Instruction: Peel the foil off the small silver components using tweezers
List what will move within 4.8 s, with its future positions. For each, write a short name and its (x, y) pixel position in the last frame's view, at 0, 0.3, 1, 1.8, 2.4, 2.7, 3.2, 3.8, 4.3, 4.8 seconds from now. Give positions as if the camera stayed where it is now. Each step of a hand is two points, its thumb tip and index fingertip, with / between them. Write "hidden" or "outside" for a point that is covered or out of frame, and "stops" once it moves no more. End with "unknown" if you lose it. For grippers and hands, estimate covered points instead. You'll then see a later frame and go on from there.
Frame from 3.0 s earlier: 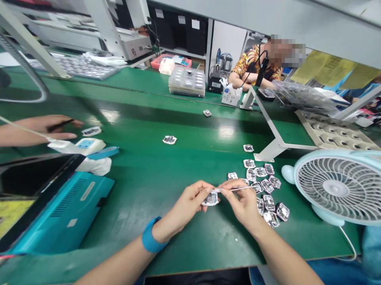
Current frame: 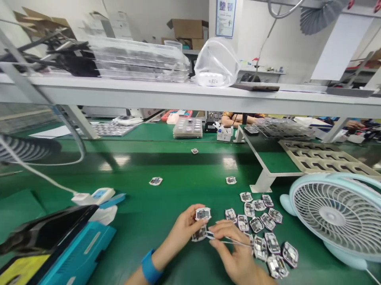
metal tweezers: (229, 241) (229, 242) (230, 245) (230, 245) (231, 241) (232, 229) (236, 217) (227, 218) (228, 222) (230, 228)
small silver component: (203, 214) (196, 183) (177, 167) stops
small silver component: (231, 180) (231, 180) (231, 180) (231, 180) (222, 179) (217, 187) (211, 218) (205, 218) (204, 224) (207, 231)
left hand: (208, 218)/(206, 209) (198, 186)/(197, 180) (161, 174)/(157, 173) (221, 191)/(219, 187) (224, 182)/(221, 178) (220, 190)/(218, 182) (216, 228)/(213, 208) (210, 227)/(210, 207) (212, 227)/(212, 215) (215, 235)/(217, 223)
right hand: (216, 239)/(214, 240) (217, 240)/(215, 241) (215, 244)/(214, 243) (215, 245)/(214, 242) (216, 238)/(216, 238) (220, 227)/(221, 226) (222, 216)/(223, 215) (223, 216)/(222, 218) (221, 221)/(222, 222) (215, 227)/(215, 229)

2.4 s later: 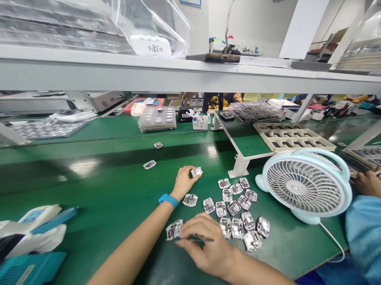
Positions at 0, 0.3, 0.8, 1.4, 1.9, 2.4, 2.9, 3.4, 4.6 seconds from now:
metal tweezers: (198, 239) (201, 225) (208, 210) (198, 213) (198, 218) (200, 223) (201, 212) (203, 210) (204, 210)
small silver component: (196, 172) (190, 181) (178, 219) (169, 221) (171, 227) (174, 234) (173, 231) (173, 233) (176, 229)
left hand: (200, 174)/(197, 170) (195, 183)/(192, 175) (186, 227)/(185, 204) (178, 227)/(181, 204) (181, 227)/(185, 212) (186, 233)/(190, 219) (181, 224)/(187, 217) (179, 221)/(187, 219) (184, 230)/(187, 217)
right hand: (180, 241)/(180, 241) (188, 226)/(188, 225) (193, 212)/(194, 211) (192, 213)/(193, 214) (190, 218)/(191, 219) (184, 227)/(184, 229) (189, 216)/(192, 217) (192, 211)/(195, 212) (190, 213)/(195, 214)

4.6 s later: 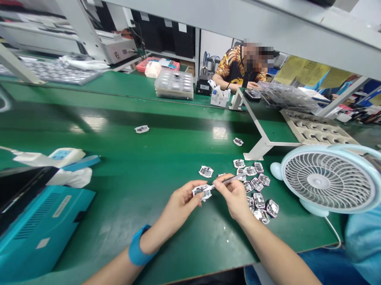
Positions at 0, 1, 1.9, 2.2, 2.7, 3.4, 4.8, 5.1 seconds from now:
metal tweezers: (227, 181) (227, 182) (225, 184) (227, 182) (224, 183) (225, 183) (224, 196) (226, 196)
left hand: (206, 194)/(207, 185) (206, 192)/(208, 184) (203, 186)/(208, 186) (204, 188)/(208, 187) (205, 193)/(209, 187) (205, 196)/(211, 189) (202, 186)/(202, 191) (203, 187)/(203, 193)
right hand: (215, 181)/(217, 183) (215, 181)/(216, 184) (212, 185)/(213, 187) (215, 182)/(215, 186) (213, 183)/(214, 187) (213, 184)/(214, 185) (210, 195)/(209, 195) (210, 196)/(209, 197)

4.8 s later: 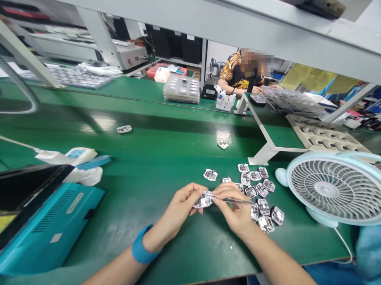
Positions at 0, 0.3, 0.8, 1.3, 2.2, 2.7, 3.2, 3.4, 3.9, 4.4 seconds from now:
metal tweezers: (230, 199) (232, 200) (231, 193) (228, 195) (228, 191) (229, 192) (228, 192) (228, 192) (225, 190) (226, 191)
left hand: (208, 189)/(207, 194) (208, 190)/(208, 196) (208, 190)/(209, 197) (209, 193)/(209, 199) (210, 193)/(210, 198) (208, 193)/(211, 196) (209, 198)/(212, 196) (210, 198)/(212, 197) (209, 193)/(212, 195) (210, 194)/(212, 194)
right hand: (215, 198)/(215, 198) (215, 199)/(215, 201) (218, 193)/(217, 195) (216, 196)/(215, 198) (217, 192)/(217, 194) stops

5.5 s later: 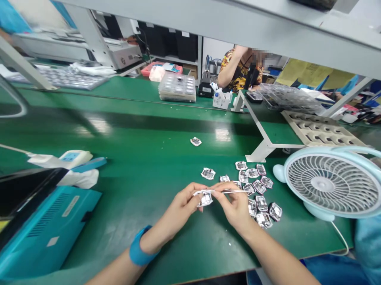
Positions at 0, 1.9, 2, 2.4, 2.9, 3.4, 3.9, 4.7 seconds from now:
metal tweezers: (226, 192) hidden (226, 209) (224, 206) (224, 197) (230, 187) (227, 190) (225, 194)
small silver component: (205, 198) (131, 157) (132, 146) (134, 139) stops
small silver component: (196, 142) (196, 142) (196, 142) (196, 142) (183, 149) (190, 190) (205, 199) (203, 197)
left hand: (208, 193)/(209, 193) (161, 153)/(156, 150) (164, 153)/(157, 144) (186, 148)/(176, 136) (188, 150)/(185, 143) (204, 194)/(195, 182) (211, 206)/(211, 192) (212, 204)/(208, 194)

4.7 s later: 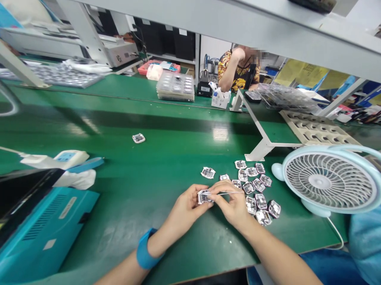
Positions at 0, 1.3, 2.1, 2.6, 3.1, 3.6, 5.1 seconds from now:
metal tweezers: (226, 193) (227, 185) stops
left hand: (213, 203)/(209, 193) (207, 189)/(209, 186) (210, 196)/(210, 188) (210, 196)/(209, 187) (211, 195)/(209, 187) (210, 189)/(208, 187) (208, 193)/(211, 188)
right hand: (210, 194)/(210, 196) (215, 187)/(217, 187) (218, 181)/(219, 184) (217, 182)/(218, 185) (218, 183)/(219, 185) (216, 187)/(216, 189) (216, 186)/(217, 187)

